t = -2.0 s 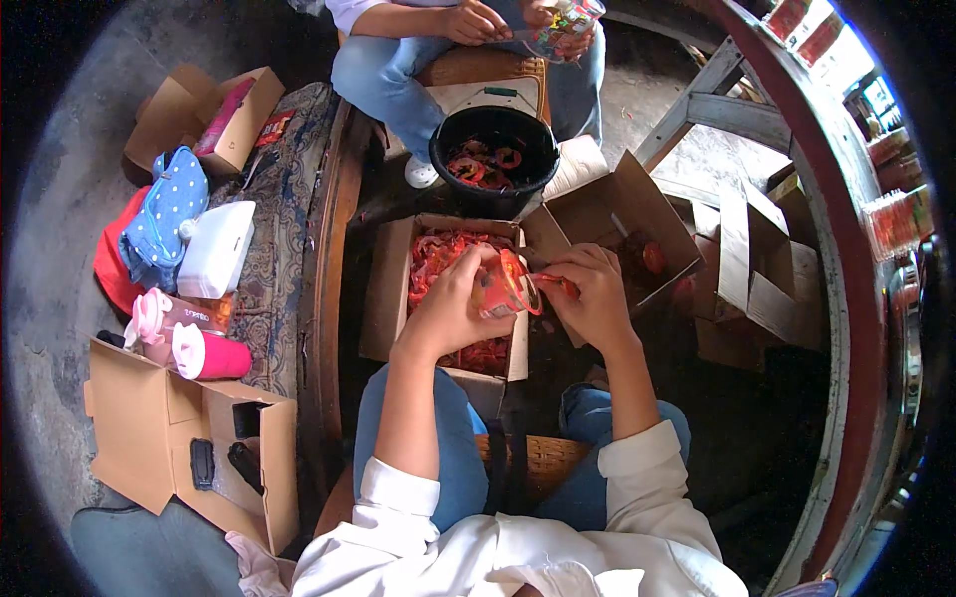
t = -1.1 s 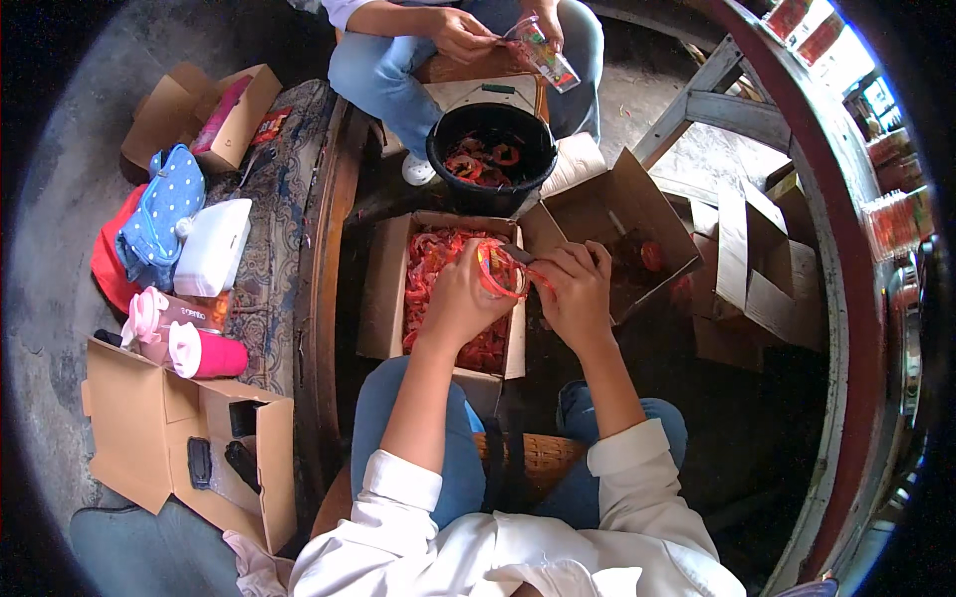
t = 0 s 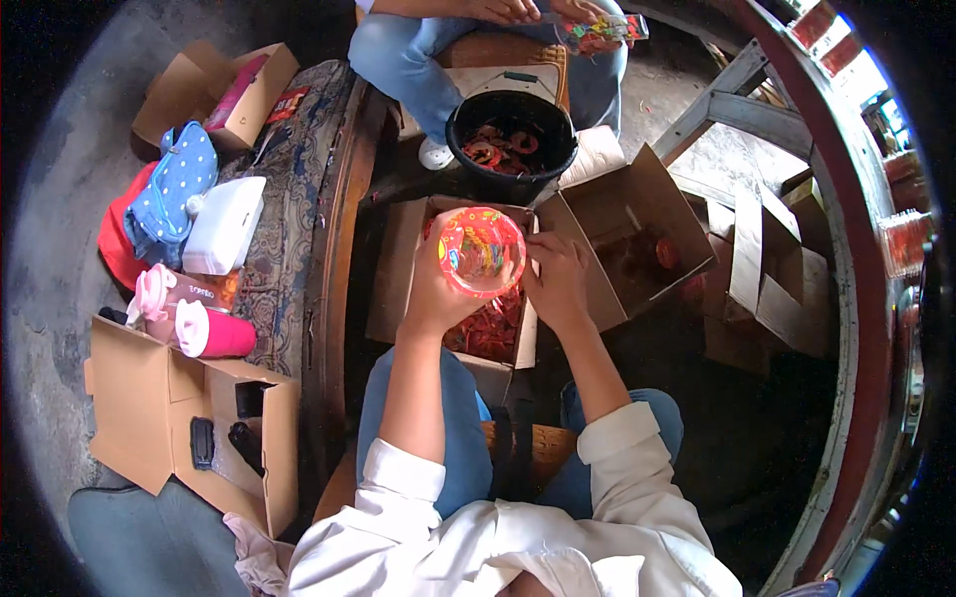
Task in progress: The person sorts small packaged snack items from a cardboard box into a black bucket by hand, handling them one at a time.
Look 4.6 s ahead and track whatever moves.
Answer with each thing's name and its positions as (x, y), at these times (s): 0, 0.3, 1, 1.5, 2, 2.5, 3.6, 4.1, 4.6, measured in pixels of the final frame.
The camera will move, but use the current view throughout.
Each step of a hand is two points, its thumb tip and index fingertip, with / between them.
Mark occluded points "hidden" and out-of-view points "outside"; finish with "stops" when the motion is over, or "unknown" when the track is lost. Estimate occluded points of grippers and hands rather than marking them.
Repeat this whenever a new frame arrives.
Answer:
clear printed plastic cup with red rim: (481, 252) (480, 250) (500, 243) (505, 247) (509, 246) (506, 247) (513, 265) (507, 255) (522, 266)
small metal knife blade: hidden hidden (532, 252) (529, 251) (533, 255) (530, 256) (535, 268) (564, 259) (574, 278)
left hand: (513, 267)/(482, 220) (516, 268)/(480, 215) (526, 268)/(492, 207) (527, 271)/(501, 214) (527, 270)/(502, 213) (527, 272)/(501, 214) (531, 296)/(516, 244) (528, 286)/(515, 245) (529, 291)/(517, 234)
right hand: (520, 260)/(518, 249) (528, 266)/(523, 257) (555, 264)/(555, 254) (554, 268)/(551, 258) (554, 270)/(551, 259) (554, 271)/(551, 261) (550, 277)/(545, 267) (573, 263)/(573, 231) (562, 271)/(563, 256)

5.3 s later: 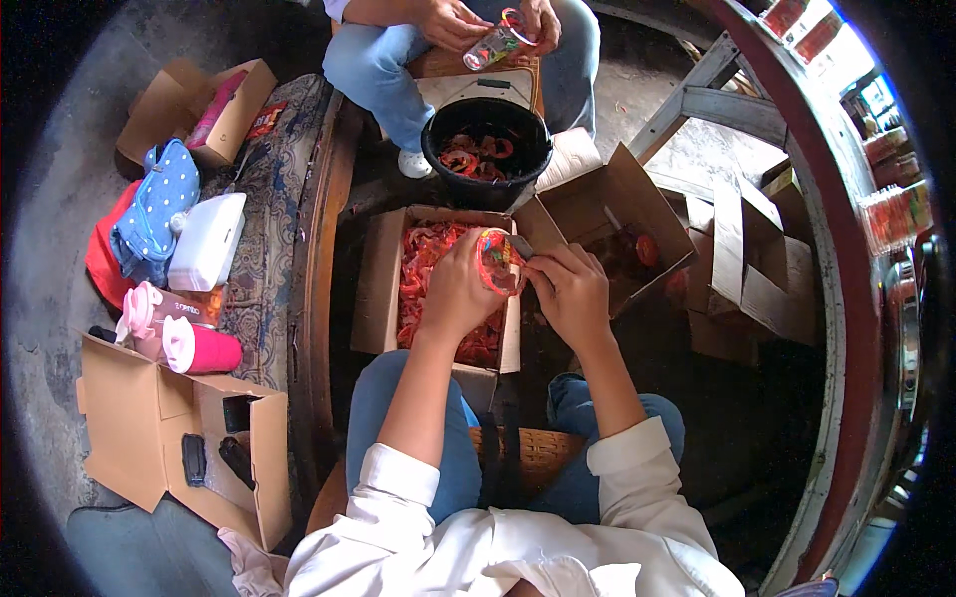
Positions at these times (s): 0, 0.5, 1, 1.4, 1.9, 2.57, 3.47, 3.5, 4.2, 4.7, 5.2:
clear printed plastic cup with red rim: (499, 263) (498, 262) (507, 277) (504, 286) (484, 258) (489, 256) (492, 261) (491, 261) (503, 271) stops
small metal knife blade: (523, 248) (522, 248) (545, 248) (544, 247) (541, 252) (538, 261) (514, 273) (514, 274) (524, 272) (519, 276) (550, 265)
left hand: (519, 283)/(494, 234) (513, 287)/(486, 237) (518, 295)/(504, 257) (514, 312)/(507, 276) (509, 283)/(487, 247) (513, 280)/(491, 235) (518, 284)/(494, 241) (518, 284)/(494, 240) (522, 297)/(506, 252) (518, 308)/(511, 265) (516, 300)/(506, 261)
right hand: (530, 273)/(536, 267) (530, 272)/(535, 267) (550, 266)/(552, 260) (552, 264)/(556, 261) (570, 255)/(573, 243) (564, 269)/(556, 259) (541, 284)/(535, 275) (541, 284)/(535, 274) (542, 286)/(539, 277) (544, 281)/(541, 275) (568, 271)/(576, 262)

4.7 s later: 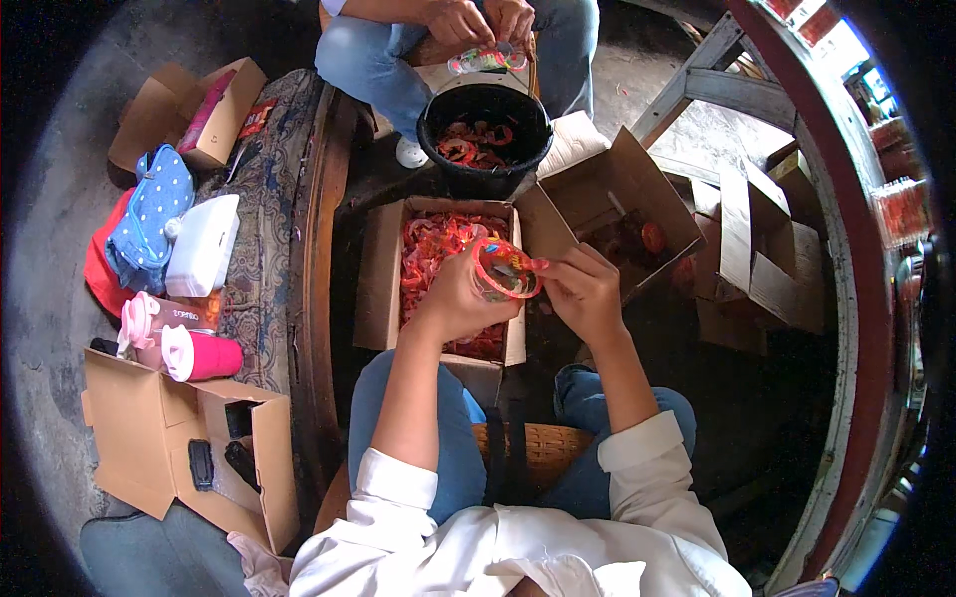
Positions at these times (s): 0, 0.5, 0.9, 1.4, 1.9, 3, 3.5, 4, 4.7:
clear printed plastic cup with red rim: (505, 272) (501, 265) (508, 267) (510, 278) (511, 267) (516, 268) (474, 253) (469, 254) (481, 246)
small metal knife blade: (520, 270) (552, 258) (566, 226) (544, 254) (534, 238) (549, 230) (533, 268) (526, 261) (513, 247)
left hand: (519, 303)/(511, 259) (517, 295)/(506, 254) (510, 296)/(488, 232) (518, 309)/(503, 240) (520, 293)/(496, 234) (536, 299)/(517, 246) (505, 268)/(466, 217) (502, 264)/(454, 214) (503, 259)/(464, 210)
right hand: (546, 275)/(543, 269) (571, 263)/(579, 255) (566, 256)/(569, 243) (540, 267)/(543, 254) (546, 262)/(547, 250) (558, 247)/(564, 243) (516, 262)/(524, 252) (521, 260)/(522, 249) (531, 263)/(527, 254)

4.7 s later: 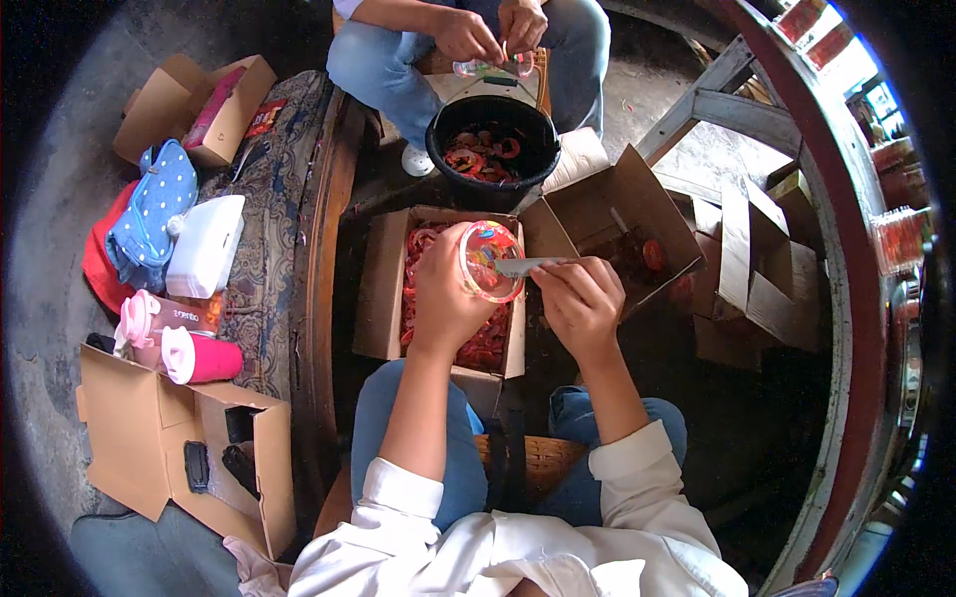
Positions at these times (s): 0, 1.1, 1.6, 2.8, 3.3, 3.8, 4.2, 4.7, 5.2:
clear printed plastic cup with red rim: (491, 263) (504, 278) (497, 281) (514, 279) (517, 279) (520, 290) (520, 299) (485, 281) (501, 277)
small metal knife blade: (524, 266) (518, 276) (511, 281) (543, 257) (546, 258) (540, 272) (536, 283) (531, 296) (531, 267)
left hand: (512, 276)/(477, 226) (524, 299)/(502, 251) (517, 312)/(502, 259) (520, 308)/(508, 252) (530, 292)/(513, 251) (540, 318)/(529, 274) (536, 327)/(531, 282) (523, 300)/(501, 248) (522, 295)/(504, 246)
right hand: (541, 282)/(538, 273) (538, 292)/(534, 281) (539, 285)/(531, 267) (545, 282)/(549, 274) (551, 275)/(555, 270) (562, 268)/(564, 266) (579, 261)/(582, 257) (525, 285)/(524, 274) (558, 270)/(557, 268)

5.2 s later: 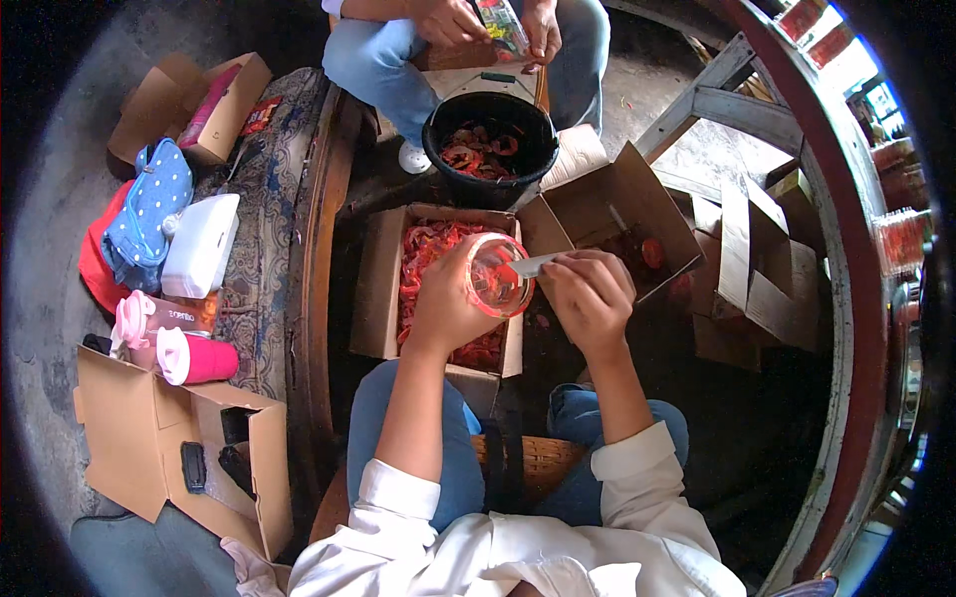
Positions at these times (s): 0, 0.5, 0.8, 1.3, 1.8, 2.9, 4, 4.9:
clear printed plastic cup with red rim: (499, 276) (503, 278) (503, 281) (501, 280) (501, 282) (485, 276) (475, 151) (523, 122)
small metal knife blade: (530, 266) (530, 265) (524, 269) (524, 271) (523, 276) (566, 257) (574, 276) (629, 282)
left hand: (521, 294)/(502, 244) (529, 299)/(512, 252) (529, 303)/(512, 254) (525, 307)/(512, 257) (527, 308)/(513, 260) (518, 299)/(496, 240) (473, 182)/(455, 157) (497, 141)/(476, 129)
right hand: (558, 269)/(557, 267) (545, 277)/(546, 273) (542, 281)/(542, 275) (541, 285)/(539, 276) (546, 287)/(539, 278) (557, 270)/(588, 246) (565, 279)/(585, 262) (621, 281)/(644, 270)

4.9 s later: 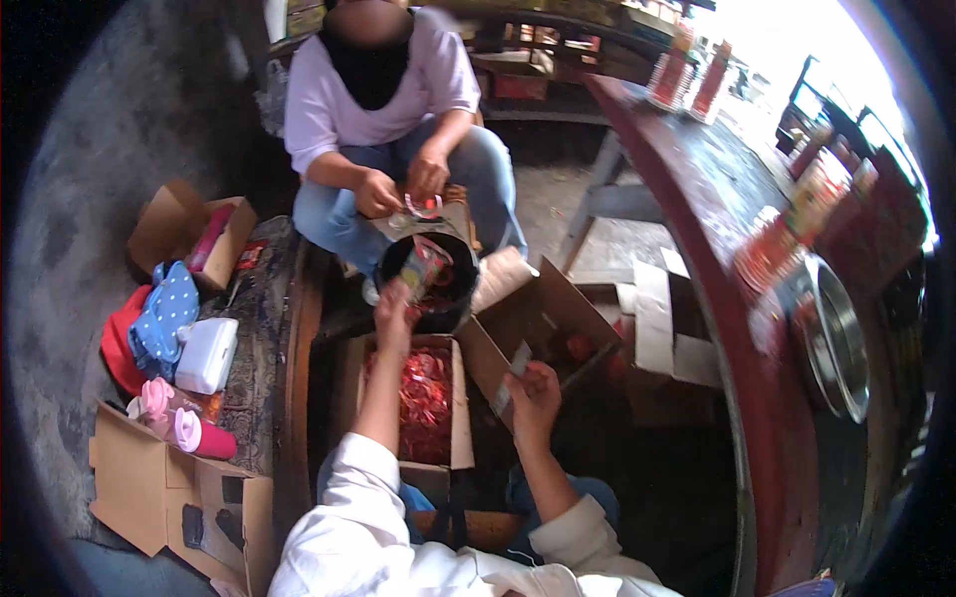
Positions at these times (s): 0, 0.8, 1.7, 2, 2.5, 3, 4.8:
clear printed plastic cup with red rim: (423, 269) (803, 116) (802, 180) (808, 180) (821, 205) stops
small metal knife blade: (512, 376) hidden hidden hidden hidden (507, 405) (605, 419)
plastic cup with orange-red lid: (542, 348) (542, 348) (542, 348) (542, 348) (542, 348) (542, 348) (530, 321)
left hand: (408, 285)/(396, 276) (841, 119)/(804, 36) (801, 243)/(771, 186) (810, 246)/(771, 178) (699, 584)/(739, 463) outside (530, 347)/(530, 335)
right hand: (505, 377)/(525, 365) (528, 407)/(544, 397) (508, 404)/(527, 392) (508, 401)/(527, 387) (512, 394)/(529, 385) (509, 398)/(528, 388) (597, 417)/(630, 410)

